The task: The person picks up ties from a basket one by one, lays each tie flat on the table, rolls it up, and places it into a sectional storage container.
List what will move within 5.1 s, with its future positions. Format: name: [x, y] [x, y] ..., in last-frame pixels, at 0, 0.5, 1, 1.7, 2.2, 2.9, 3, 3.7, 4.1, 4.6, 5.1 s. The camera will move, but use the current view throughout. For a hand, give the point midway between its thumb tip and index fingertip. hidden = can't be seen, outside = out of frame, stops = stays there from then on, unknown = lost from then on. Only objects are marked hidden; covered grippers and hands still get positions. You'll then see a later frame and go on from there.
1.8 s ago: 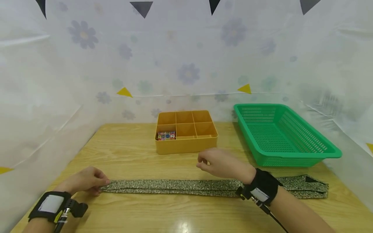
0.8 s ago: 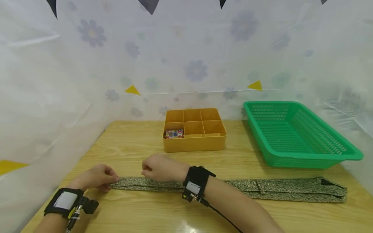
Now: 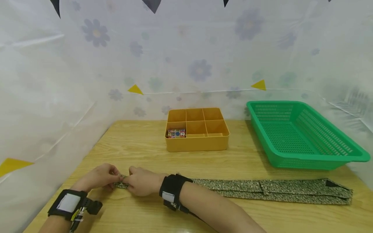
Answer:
green floral patterned necktie: [233, 188] [236, 188] [238, 188] [239, 188] [237, 188] [239, 188] stops
left hand: [122, 179] [127, 176] [133, 180] [133, 183] [130, 179] [133, 184] [134, 182] [140, 179] [142, 183] stops
right hand: [127, 185] [129, 184] [132, 185] [135, 180] [136, 183] [137, 184] [138, 184] [140, 181] [141, 177] [140, 177] [142, 173]

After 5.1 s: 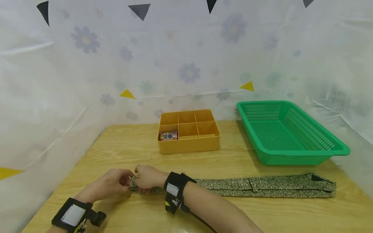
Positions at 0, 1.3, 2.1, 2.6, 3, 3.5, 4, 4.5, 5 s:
left hand: [134, 185] [142, 188] [144, 186] [147, 188] [150, 189] [149, 190] [152, 185] [156, 189] [156, 189]
right hand: [134, 176] [137, 179] [142, 179] [142, 180] [144, 179] [150, 178] [150, 185] [150, 181] [153, 180]

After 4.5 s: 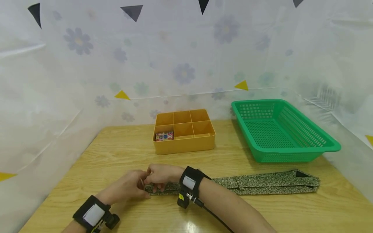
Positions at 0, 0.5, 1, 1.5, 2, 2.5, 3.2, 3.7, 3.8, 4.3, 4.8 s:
green floral patterned necktie: [233, 185] [233, 185] [235, 184] [237, 184] [239, 184] [240, 184] [242, 183] [240, 183] [240, 183] [242, 183] [243, 183]
left hand: [152, 190] [152, 190] [154, 188] [157, 187] [161, 190] [160, 193] [161, 193] [165, 190] [166, 189] [166, 192] [167, 188]
right hand: [146, 182] [148, 181] [151, 183] [152, 185] [156, 182] [160, 183] [163, 184] [163, 186] [164, 186] [162, 179] [165, 180]

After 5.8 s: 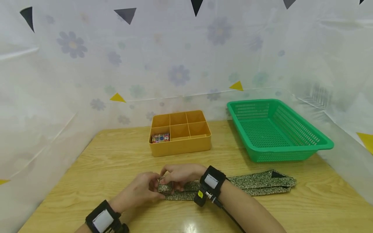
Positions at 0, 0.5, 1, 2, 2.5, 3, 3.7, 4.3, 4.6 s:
green floral patterned necktie: [240, 183] [241, 183] [242, 183] [242, 183] [241, 183] [245, 182] [246, 182] [248, 182] [249, 182]
left hand: [165, 192] [165, 196] [167, 193] [170, 194] [171, 195] [171, 194] [178, 190] stops
right hand: [162, 181] [163, 182] [164, 182] [169, 185] [168, 186] [174, 185] [176, 189] [178, 183] [178, 182]

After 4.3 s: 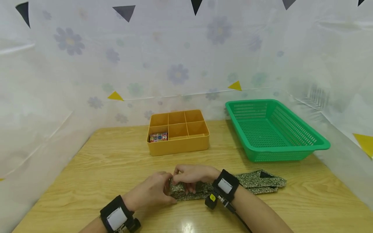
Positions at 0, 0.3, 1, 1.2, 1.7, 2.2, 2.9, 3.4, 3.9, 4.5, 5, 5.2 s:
green floral patterned necktie: [245, 181] [246, 181] [206, 189] stops
left hand: [176, 194] [175, 191] [178, 186] [181, 184] [177, 195] [179, 191] [177, 196] [179, 192] [185, 188] [182, 192] stops
right hand: [175, 182] [176, 181] [175, 181] [174, 182] [177, 183] [177, 183] [178, 180] [183, 180] [180, 181] [181, 179] stops

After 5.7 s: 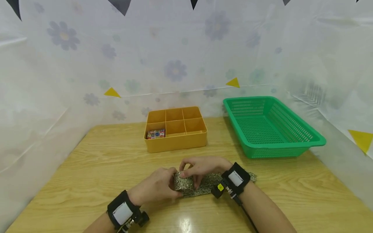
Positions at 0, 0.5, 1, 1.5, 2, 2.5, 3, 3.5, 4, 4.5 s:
green floral patterned necktie: [203, 186] [198, 188] [195, 188] [189, 186] [187, 184] [187, 185] [186, 185] [184, 182] stops
left hand: [181, 190] [180, 190] [182, 191] [180, 189] [180, 187] [180, 188] [181, 187] [181, 185] [180, 182] [184, 178]

